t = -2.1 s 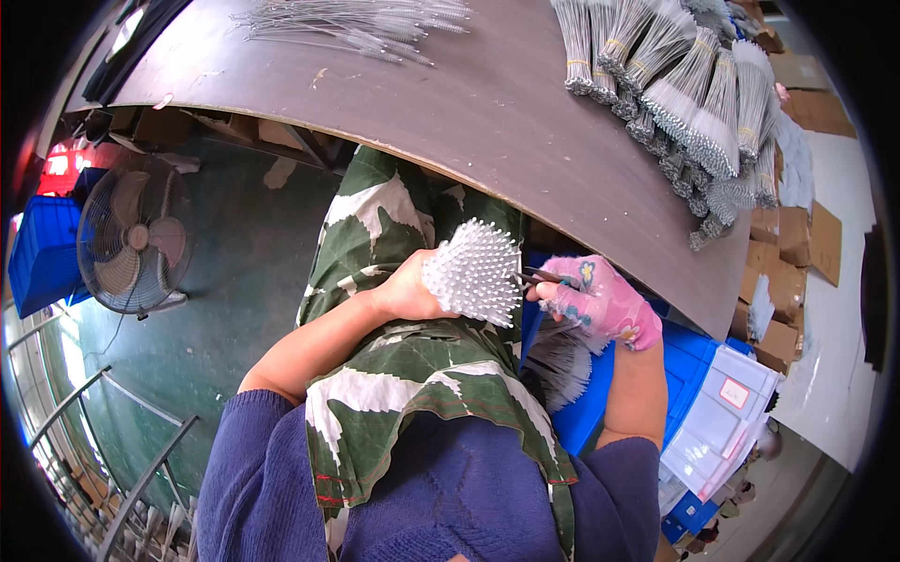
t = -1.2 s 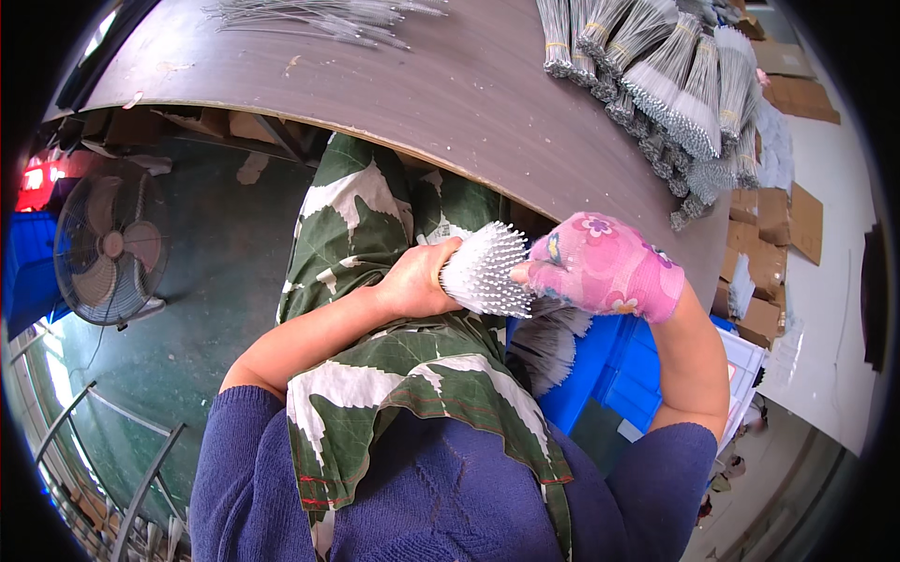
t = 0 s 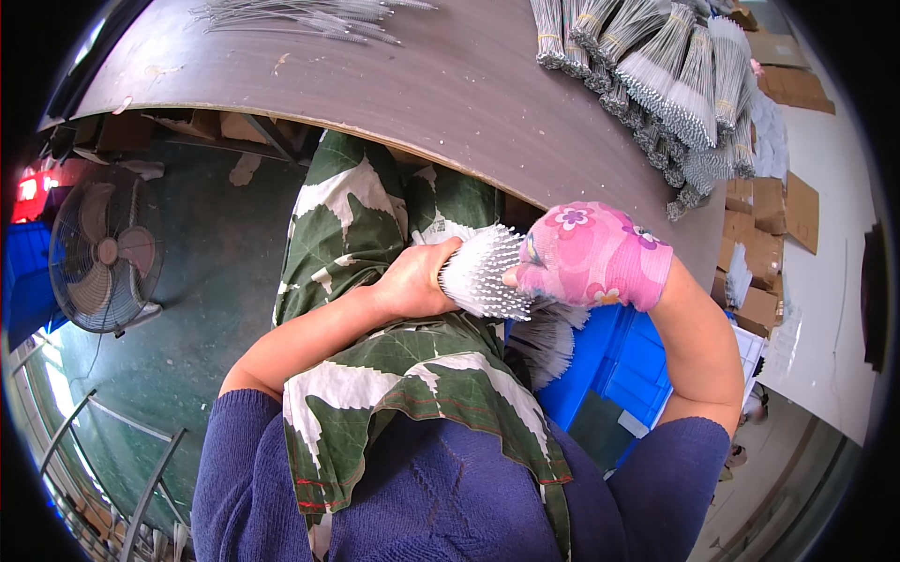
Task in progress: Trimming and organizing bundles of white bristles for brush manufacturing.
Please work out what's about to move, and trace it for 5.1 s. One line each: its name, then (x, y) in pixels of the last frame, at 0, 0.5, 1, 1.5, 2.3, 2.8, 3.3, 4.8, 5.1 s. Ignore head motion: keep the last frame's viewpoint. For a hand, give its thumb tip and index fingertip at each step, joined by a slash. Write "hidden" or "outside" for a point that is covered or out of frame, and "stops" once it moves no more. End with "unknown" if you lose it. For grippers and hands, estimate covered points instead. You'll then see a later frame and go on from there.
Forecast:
bundle of white-bristled wire brushes: (487, 273) (485, 269) (485, 260) (480, 258) (477, 249) (478, 246) (479, 251) (480, 260) (478, 259)
right hand: (513, 283)/(541, 266) (514, 272)/(539, 269) (528, 269)/(540, 272) (518, 270)/(539, 277) (510, 255)/(533, 273) (515, 253)/(528, 265) (520, 258)/(548, 262) (516, 266)/(535, 261) (515, 268)/(533, 262)

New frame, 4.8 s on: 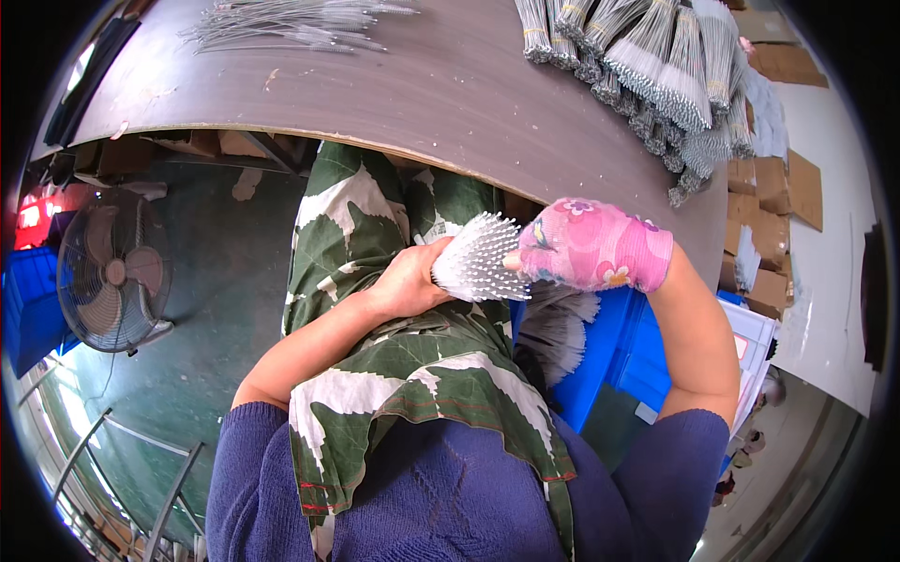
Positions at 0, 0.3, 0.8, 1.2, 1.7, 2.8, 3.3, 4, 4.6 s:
bundle of white-bristled wire brushes: (481, 259) (479, 258) (477, 253) (478, 258) (476, 257) (473, 248) (468, 244) (448, 244) (444, 241)
blue-handled scissors: hidden hidden hidden hidden hidden hidden (533, 257) (518, 253) (509, 257)
left hand: (463, 292)/(461, 257) (465, 293)/(464, 261) (464, 288)/(464, 257) (464, 291)/(464, 258) (464, 292)/(464, 258) (462, 285)/(465, 256) (463, 286)/(461, 251) (450, 288)/(458, 246) (447, 287)/(452, 237)
right hand: (515, 261)/(534, 256) (513, 264)/(533, 257) (510, 259)/(531, 252) (510, 265)/(538, 255) (506, 262)/(530, 266) (533, 272)/(545, 281) (537, 261)/(548, 266) (507, 230)/(513, 264) (506, 246)/(509, 254)

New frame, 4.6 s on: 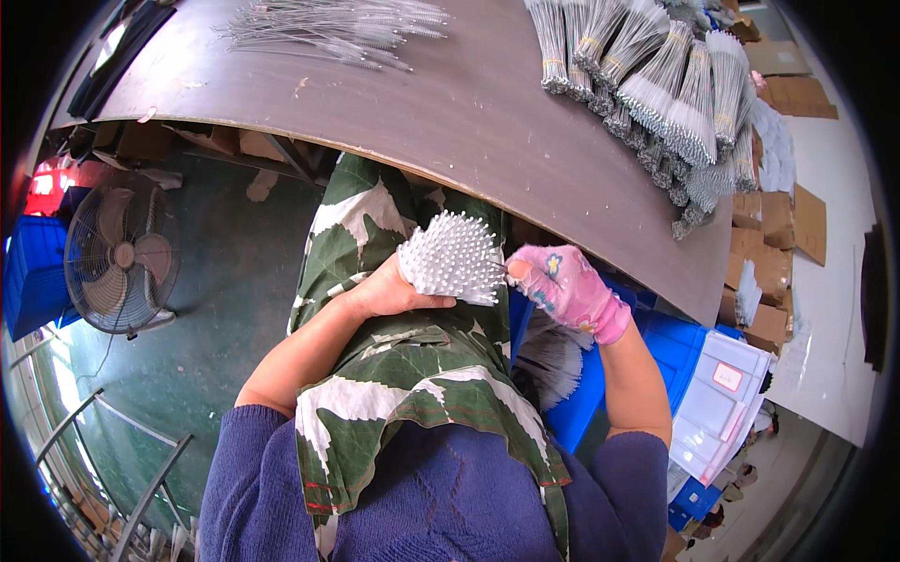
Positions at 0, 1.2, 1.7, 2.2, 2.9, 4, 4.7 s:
bundle of white-bristled wire brushes: (453, 259) (458, 272) (458, 270) (454, 266) (457, 234) (414, 203) (414, 203)
blue-handled scissors: (515, 278) (518, 286) (670, 234) (504, 251) (695, 175) (500, 205) (471, 229)
single thin wire brush: hidden hidden hidden hidden (598, 175) (371, 207) (367, 225)
left hand: (453, 303)/(461, 255) (453, 314)/(466, 279) (454, 311)/(470, 269) (443, 306)/(460, 266) (453, 291)/(469, 246) (421, 195)/(436, 182) (420, 206)/(436, 192)
right hand: (512, 268)/(514, 275) (514, 257)/(511, 298) (708, 204)/(649, 218) (484, 261)/(478, 237) (680, 135)/(674, 128) (496, 172)/(473, 178) (462, 208)/(447, 237)

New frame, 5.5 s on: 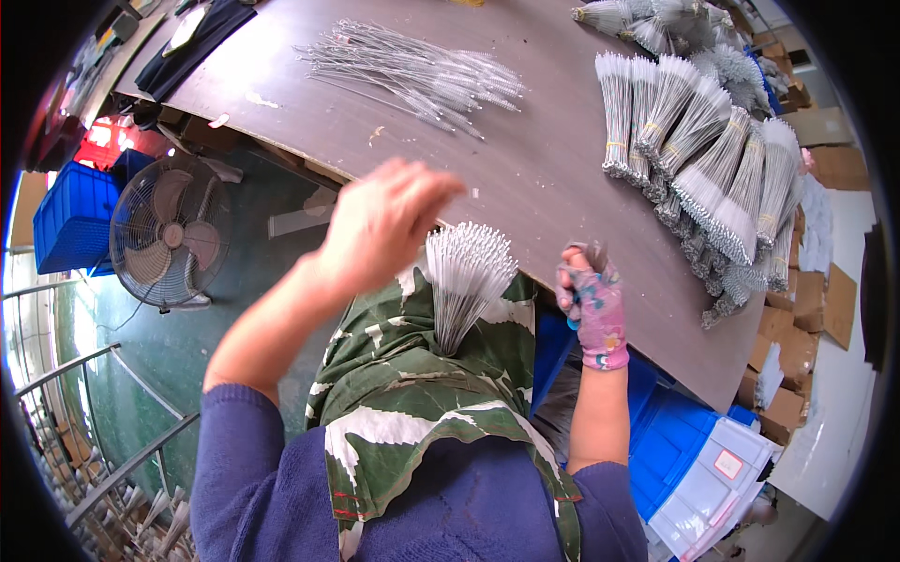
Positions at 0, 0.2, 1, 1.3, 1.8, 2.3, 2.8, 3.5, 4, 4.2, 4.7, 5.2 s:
bundle of white-bristled wire brushes: (465, 275) (465, 275) (481, 274) (492, 280) stops
blue-handled scissors: (582, 285) (561, 258) (522, 242) (543, 257) (558, 263) (733, 330) (546, 334) (525, 352) (598, 346) (580, 339) (581, 267) (548, 263)
single thin wire brush: (359, 208) (393, 103) hidden hidden hidden hidden hidden hidden hidden hidden hidden hidden
single thin wire brush: hidden hidden hidden hidden hidden (618, 309) (463, 310) (448, 321) (417, 332) (393, 295) (385, 184) (382, 92)
left hand: (444, 202)/(454, 190) (448, 112)/(469, 98) (480, 307)/(467, 273) (488, 312)/(472, 279) (492, 311)/(473, 281) (472, 308)/(468, 269) (504, 306)/(512, 303) (500, 314)/(511, 305) (479, 327)/(484, 320) (469, 287)/(476, 279) (475, 96)/(484, 75) (488, 326)/(463, 274)
right hand: (584, 252)/(570, 254) (532, 259)/(533, 247) (515, 260)/(520, 253) (526, 270)/(529, 264) (533, 264)/(533, 254) (762, 305)/(759, 290) (547, 309)/(534, 299) (526, 325)/(505, 348) (626, 314)/(605, 319) (600, 304)/(578, 308) (559, 256)/(553, 249) (533, 252)/(526, 247)

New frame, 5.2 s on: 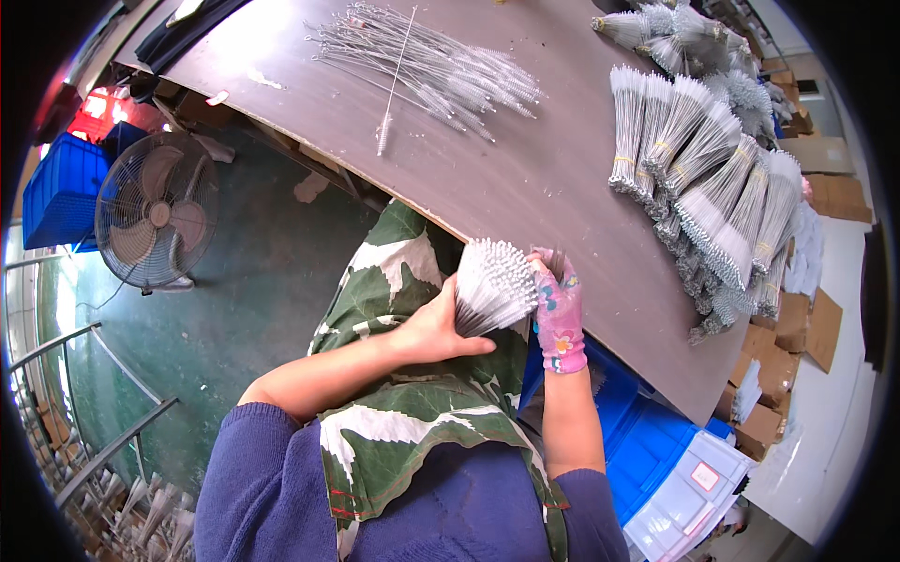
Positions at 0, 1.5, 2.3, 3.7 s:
bundle of white-bristled wire brushes: (494, 285) (496, 280) (468, 261) (487, 268)
blue-handled scissors: (548, 274) (546, 302) (539, 249) (570, 141)
left hand: (484, 334)/(461, 278) (495, 325)/(474, 270) (476, 307)/(481, 270) (482, 309)/(486, 289)
right hand: (535, 262)/(528, 256) (534, 293)/(532, 283) (522, 240)/(518, 234) (569, 103)/(571, 103)

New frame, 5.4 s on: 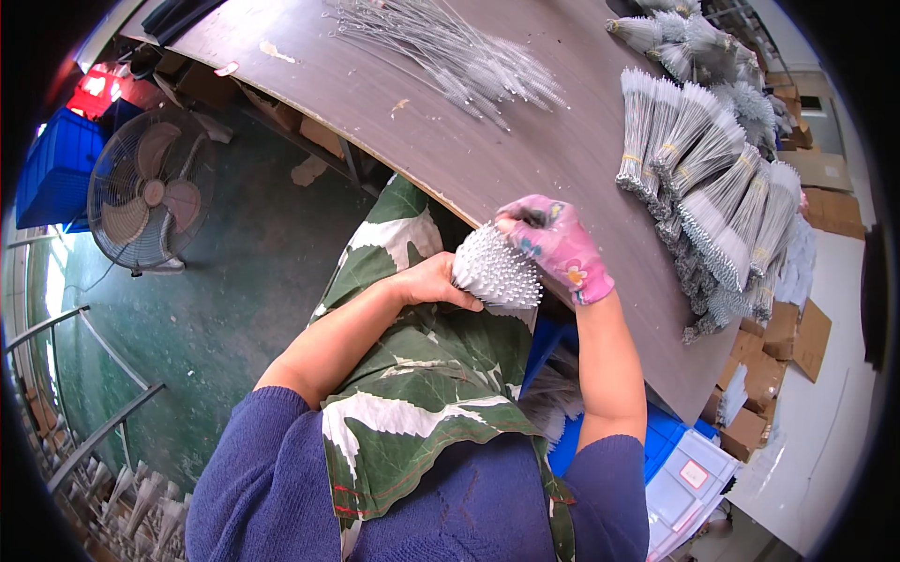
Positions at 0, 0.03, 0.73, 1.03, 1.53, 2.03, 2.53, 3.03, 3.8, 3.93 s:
bundle of white-bristled wire brushes: (496, 268) (497, 270) (497, 272) (501, 275) (500, 265) (483, 249) (458, 236) stops
blue-handled scissors: (532, 219) (527, 221) (686, 180) (587, 105) (561, 154) (523, 119) (542, 119) (556, 147) (567, 236) (566, 189)
single thin wire brush: hidden hidden (698, 119) (522, 53) hidden hidden hidden hidden hidden hidden
single thin wire brush: hidden hidden hidden hidden hidden (446, 87) (451, 85) (408, 77) hidden hidden
left hand: (479, 306)/(490, 284) (479, 307)/(490, 284) (480, 316)/(492, 280) (484, 317)/(496, 280) (486, 311)/(499, 278) (486, 306)/(486, 264) (461, 164)/(454, 141) (501, 101)/(503, 96) (427, 96)/(433, 60) (455, 103)/(471, 67)
right hand: (511, 221)/(507, 215) (506, 222)/(503, 217) (719, 144)/(713, 139) (587, 82)/(588, 81) (543, 146)/(547, 130) (521, 117)/(518, 101) (530, 122)/(539, 109) (528, 145)/(536, 146) (562, 214)/(560, 201) (559, 163)/(557, 157)

